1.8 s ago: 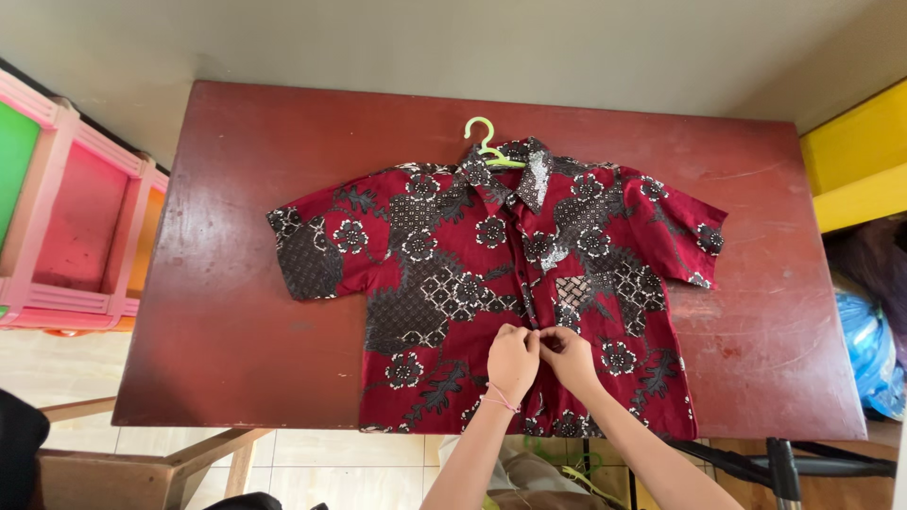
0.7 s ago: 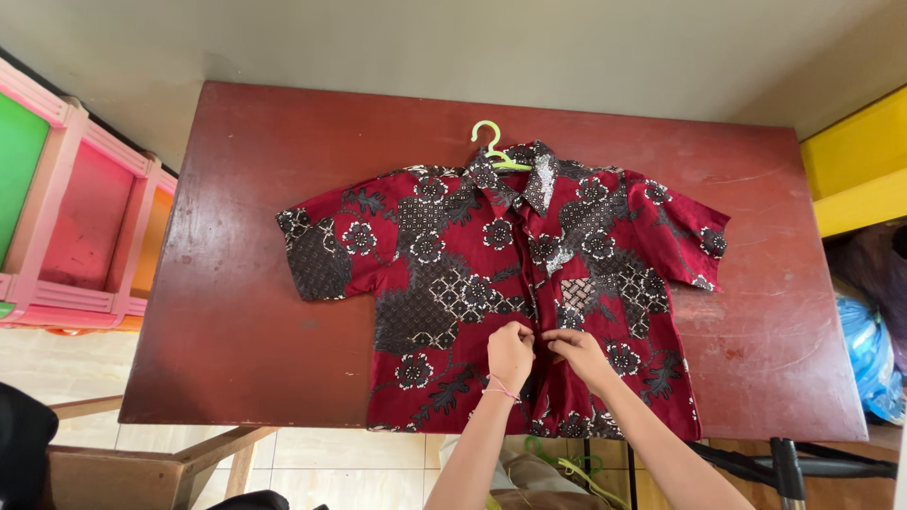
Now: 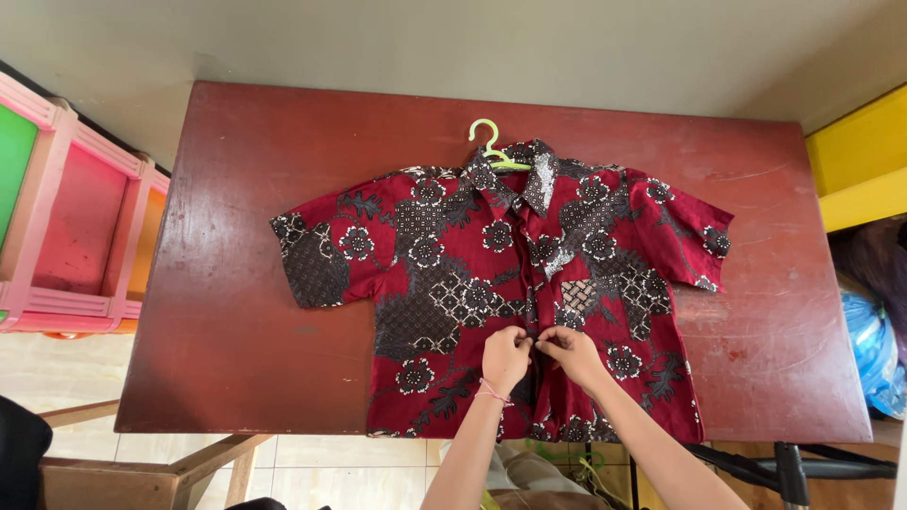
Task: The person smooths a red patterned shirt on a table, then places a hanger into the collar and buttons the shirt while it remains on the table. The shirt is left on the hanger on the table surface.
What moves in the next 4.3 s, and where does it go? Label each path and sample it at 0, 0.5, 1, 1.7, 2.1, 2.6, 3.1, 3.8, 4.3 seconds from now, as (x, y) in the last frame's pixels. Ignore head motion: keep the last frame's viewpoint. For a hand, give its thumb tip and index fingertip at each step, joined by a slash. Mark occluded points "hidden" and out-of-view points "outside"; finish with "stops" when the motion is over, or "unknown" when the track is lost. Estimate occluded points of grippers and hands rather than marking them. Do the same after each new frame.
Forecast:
left hand: (530, 338)/(528, 338) (527, 339)/(526, 336) (441, 316)/(421, 298) (370, 247)/(358, 249) (430, 209)/(379, 181) (514, 279)/(521, 248) (530, 281)/(516, 256) (528, 267)/(525, 266) (529, 271)/(533, 275)
right hand: (540, 345)/(539, 342) (544, 336)/(540, 336) (613, 311)/(617, 299) (714, 249)/(718, 240) (661, 208)/(686, 185) (527, 277)/(555, 260) (541, 270)/(556, 264) (555, 273)/(567, 271) (543, 275)/(543, 269)

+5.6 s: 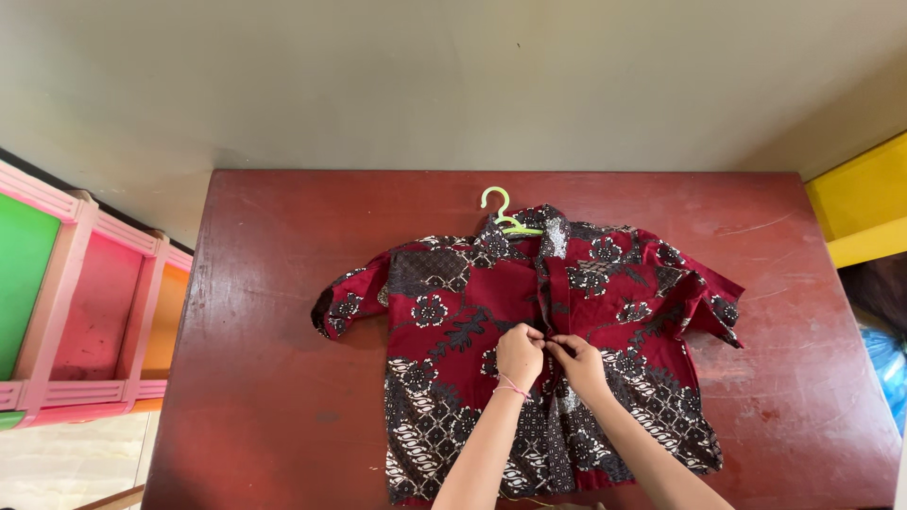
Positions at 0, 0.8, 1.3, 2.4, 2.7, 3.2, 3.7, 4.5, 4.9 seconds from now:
left hand: (539, 340)/(538, 339) (544, 339)/(535, 337) (539, 342)/(532, 341) (539, 336)/(534, 334) (538, 333)/(533, 330) (559, 392)/(536, 348) (551, 386)/(532, 344) (544, 400)/(542, 396) (545, 396)/(546, 398)
right hand: (552, 345)/(551, 342) (552, 351)/(549, 343) (549, 354)/(552, 345) (548, 377)/(555, 340) (567, 404)/(565, 359) (577, 396)/(575, 376) (558, 412)/(567, 402) (561, 411)/(564, 404) (562, 405)/(559, 401)

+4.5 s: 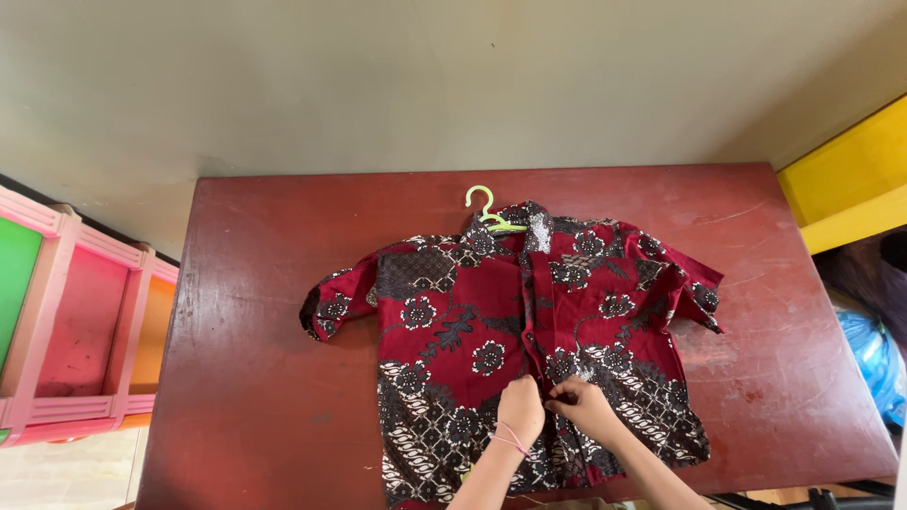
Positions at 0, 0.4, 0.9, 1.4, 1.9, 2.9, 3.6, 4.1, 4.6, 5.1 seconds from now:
left hand: (533, 396)/(531, 392) (534, 392)/(535, 394) (549, 394)/(535, 396) (536, 396)/(529, 394) (532, 403)/(526, 396) (553, 473)/(540, 428) (549, 485)/(536, 433) (503, 447)/(487, 412) (511, 438)/(491, 400) (438, 426)/(419, 395)
right hand: (550, 406)/(553, 399) (551, 400)/(548, 397) (553, 404)/(550, 395) (545, 408)/(545, 400) (549, 403)/(543, 397) (591, 417)/(590, 384) (582, 454)/(577, 438) (598, 413)/(608, 377) (572, 428)/(583, 393) (634, 416)/(661, 386)

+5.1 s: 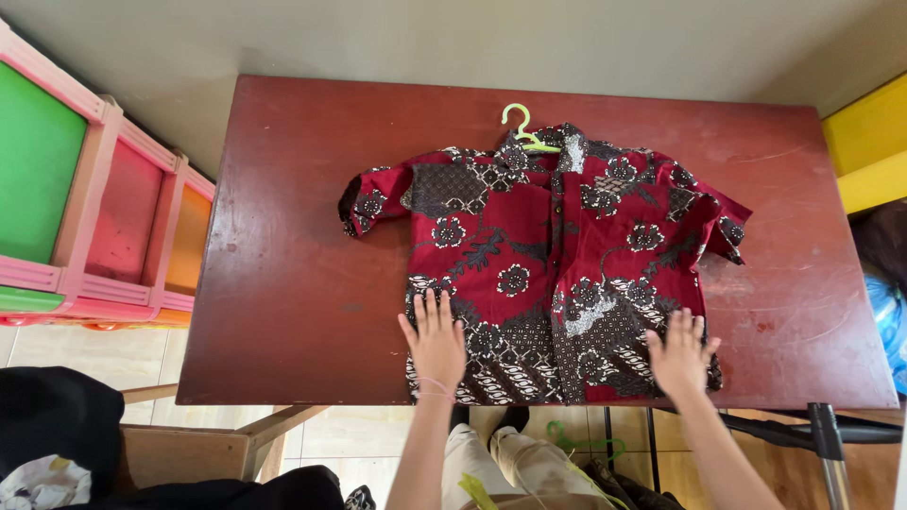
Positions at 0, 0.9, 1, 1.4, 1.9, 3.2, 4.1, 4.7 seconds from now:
left hand: (462, 320)/(446, 291) (522, 335)/(521, 304) (486, 319)/(481, 288) (480, 314)/(454, 290) (490, 303)/(483, 274) (585, 341)/(584, 310) (506, 321)/(508, 293) (515, 313)/(512, 283)
right hand: (646, 330)/(676, 305) (573, 342)/(590, 308) (627, 337)/(659, 305) (651, 346)/(672, 320) (645, 327)/(670, 297) (604, 342)/(621, 313) (615, 330)/(636, 296) (619, 333)/(638, 300)

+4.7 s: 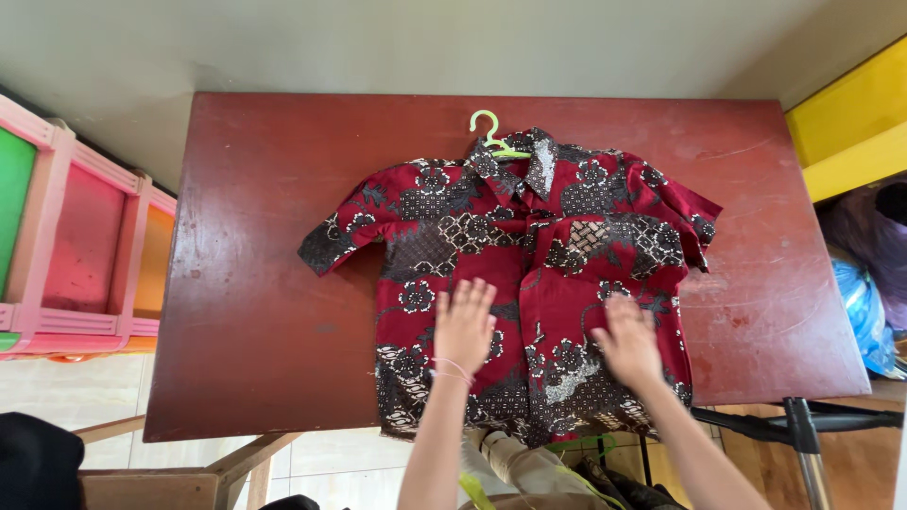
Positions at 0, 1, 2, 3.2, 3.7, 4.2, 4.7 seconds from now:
red patterned shirt: (529, 288) (530, 281) (524, 284) (514, 282) (518, 270) (525, 291) (525, 293)
left hand: (492, 315)/(488, 285) (572, 342)/(580, 308) (444, 289)/(414, 264) (431, 265)/(405, 243) (438, 257)/(428, 230) (462, 298)/(445, 273) (458, 268)/(452, 244)
right hand: (596, 329)/(614, 295) (575, 332)/(584, 299) (595, 290)/(628, 264) (605, 272)/(622, 249) (596, 266)/(614, 236) (592, 296)/(609, 269) (601, 257)/(621, 230)

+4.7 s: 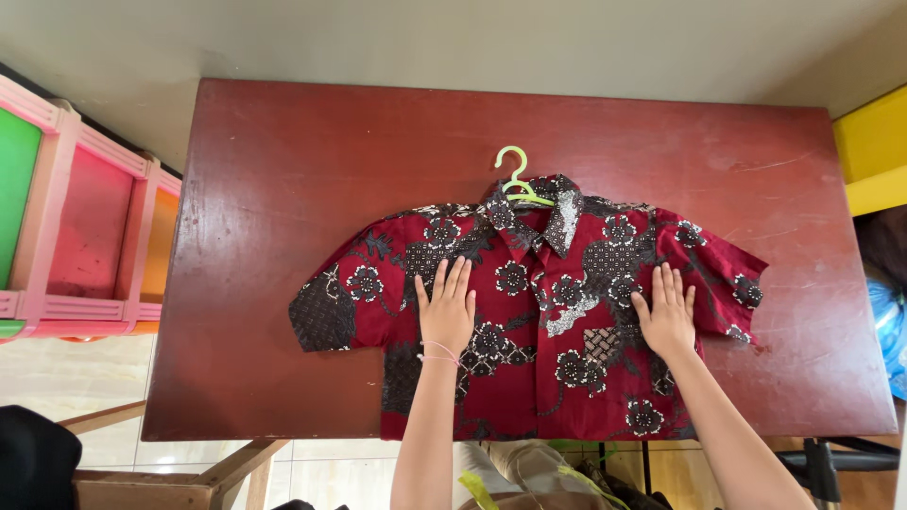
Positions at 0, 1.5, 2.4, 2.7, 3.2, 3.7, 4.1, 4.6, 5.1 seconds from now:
red patterned shirt: (541, 323) (539, 301) stops
light green plastic hanger: (517, 181) (516, 158) (540, 158) stops
left hand: (471, 293)/(466, 263) (435, 226)/(427, 199) (523, 228)/(527, 223) (525, 213)/(527, 206) (524, 230)/(529, 222) (521, 233)/(519, 216) (514, 191)/(524, 178) (514, 180)/(504, 180) (503, 171)/(511, 155)
right hand: (631, 288)/(659, 259) (536, 187)/(542, 180) (555, 240)/(550, 233) (546, 231)/(549, 226) (538, 251)/(547, 231) (543, 219)/(551, 217) (547, 218)/(542, 209) (541, 216)/(543, 209) (590, 187)/(576, 183)

